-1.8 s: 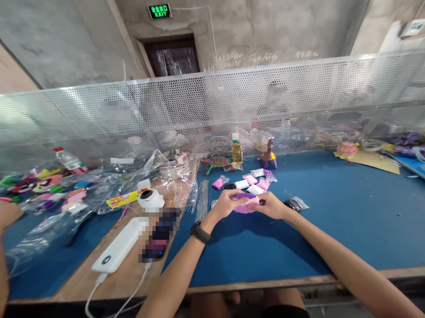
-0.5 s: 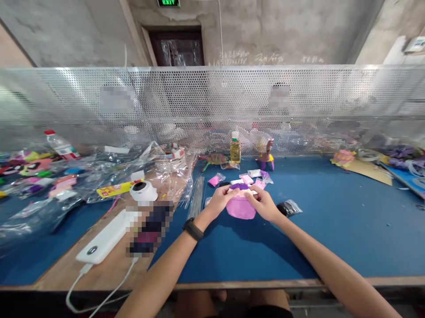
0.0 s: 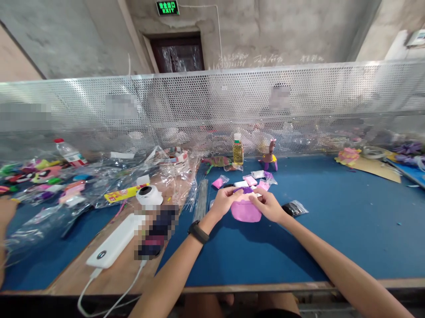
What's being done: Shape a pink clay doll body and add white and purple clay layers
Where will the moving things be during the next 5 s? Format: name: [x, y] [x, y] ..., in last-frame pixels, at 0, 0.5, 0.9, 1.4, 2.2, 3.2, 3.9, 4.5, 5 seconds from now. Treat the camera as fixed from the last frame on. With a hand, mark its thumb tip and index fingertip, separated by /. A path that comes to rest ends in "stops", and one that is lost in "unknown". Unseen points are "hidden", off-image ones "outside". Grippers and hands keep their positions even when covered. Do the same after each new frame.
left hand: [244, 191]/[245, 190] [243, 191]/[243, 186] [240, 188]/[242, 188] [244, 191]/[245, 189] [242, 189]/[244, 191] [243, 190]/[245, 190] [249, 200]/[248, 198] [247, 201]/[245, 203] [248, 198]/[247, 200]

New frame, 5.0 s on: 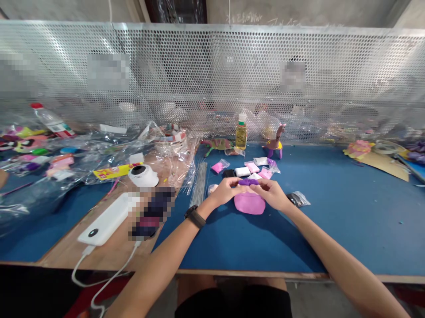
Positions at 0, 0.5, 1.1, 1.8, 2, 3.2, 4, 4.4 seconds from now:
pink clay doll body with peach and purple layers: [250, 199] [251, 199] [251, 201] [250, 198] [251, 191] [251, 175] [252, 186] [252, 186]
left hand: [250, 187]/[249, 188] [246, 181]/[248, 182] [247, 185]/[246, 184] [246, 180]/[246, 185] [249, 187]/[249, 187] [244, 177]/[246, 180] [247, 180]/[248, 185] [249, 184]/[248, 185]
right hand: [253, 186]/[256, 192] [256, 184]/[265, 194] [257, 186]/[264, 195] [256, 187]/[267, 195] [258, 181]/[263, 190] [251, 188]/[250, 190] [255, 186]/[265, 194] [256, 185]/[264, 194]

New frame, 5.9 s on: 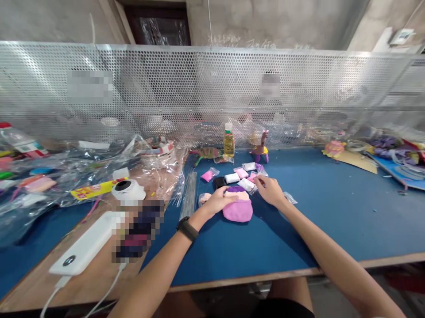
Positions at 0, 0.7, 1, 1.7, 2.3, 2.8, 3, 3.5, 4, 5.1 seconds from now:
small bag of bright pink clay: [209, 175] [209, 175] [211, 174] [207, 169] [234, 183] [234, 189] [238, 189] [237, 197] [238, 198] [242, 195]
small bag of light pink clay: [253, 177] [253, 179] [253, 181] [256, 185] stops
left hand: [240, 198]/[237, 190] [229, 191]/[231, 193] [216, 181]/[218, 178] [214, 177]/[213, 173] [234, 186]/[230, 188] [236, 190]/[238, 185] [242, 192]/[245, 191] [241, 193]/[246, 196] [239, 193]/[245, 195] [239, 197]/[245, 196]
right hand: [255, 181]/[253, 184] [258, 183]/[255, 180] [260, 185]/[254, 180] [263, 185]/[256, 181] [244, 191]/[240, 199] [241, 199]/[244, 207] [243, 199]/[247, 207] [243, 198]/[248, 203] [241, 199]/[244, 202] [244, 202]/[244, 200]

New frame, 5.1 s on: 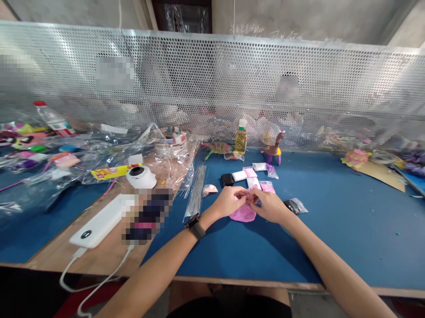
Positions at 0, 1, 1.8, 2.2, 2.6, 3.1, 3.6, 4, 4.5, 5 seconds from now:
small bag of bright pink clay: [250, 196] [248, 193] [248, 191] [261, 182] [266, 186] [274, 189] [274, 189] hidden hidden hidden
small bag of peach clay: [211, 189] [211, 189] [211, 189] [212, 186] [230, 178] [243, 184] [245, 186] [248, 185] [246, 183] [244, 187]
left hand: [247, 198]/[252, 197] [247, 193]/[243, 203] [246, 196]/[241, 205] [213, 189]/[213, 185] [236, 181]/[233, 176] [247, 185]/[246, 180] [246, 184]/[243, 185] [245, 185]/[243, 186] [243, 183]/[243, 180] [250, 189]/[249, 180]
right hand: [251, 202]/[251, 201] [249, 199]/[249, 202] [257, 190]/[256, 196] [269, 183]/[270, 187] [267, 189]/[266, 191] [249, 192]/[250, 191] [250, 191]/[250, 198] [261, 184]/[261, 194] [257, 187]/[258, 189] [255, 186]/[256, 176]

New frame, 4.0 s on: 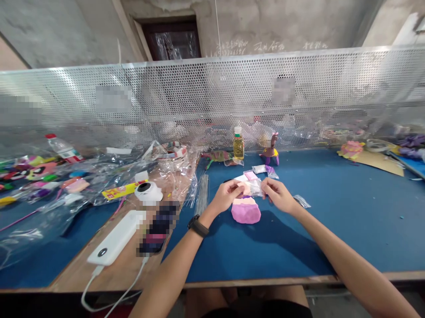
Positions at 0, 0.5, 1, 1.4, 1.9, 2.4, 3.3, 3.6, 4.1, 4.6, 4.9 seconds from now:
small bag of peach clay: [249, 187] [246, 185] [245, 189] [248, 186] [250, 188] [250, 188] [253, 187] [251, 200] stops
left hand: [246, 187]/[245, 189] [244, 186]/[244, 183] [251, 191]/[249, 183] [251, 190]/[248, 190] [249, 189]/[249, 190] [250, 188]/[251, 194] [250, 191]/[248, 197] [252, 190]/[251, 194] [249, 186]/[249, 194] [246, 186]/[245, 193] [248, 187]/[248, 196]
right hand: [260, 185]/[263, 194] [257, 188]/[259, 190] [255, 187]/[256, 178] [259, 184]/[260, 177] [255, 188]/[253, 184] [255, 188]/[255, 190] [262, 179]/[262, 187] [255, 188]/[256, 194] [255, 190]/[258, 197] stops

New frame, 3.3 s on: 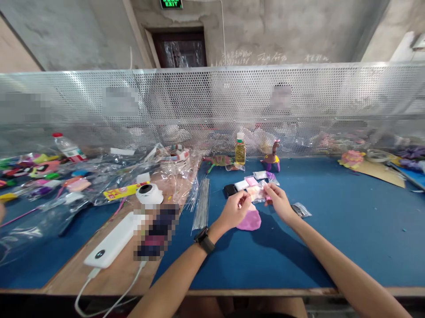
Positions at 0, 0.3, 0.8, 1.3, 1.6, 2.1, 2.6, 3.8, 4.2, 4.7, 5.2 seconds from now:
small bag of peach clay: [255, 193] [253, 206] [251, 205] [249, 204] [250, 204] [251, 210] [250, 211] [249, 204] [250, 209] [252, 213] [251, 214]
right hand: [264, 186]/[263, 193] [257, 194]/[257, 201] [256, 196]/[260, 203] [257, 196]/[260, 204] [257, 197]/[260, 203] [256, 199]/[259, 206] [255, 201]/[258, 207] [258, 198]/[262, 208] [257, 201]/[266, 210] [256, 203]/[265, 213] [254, 203]/[264, 215]

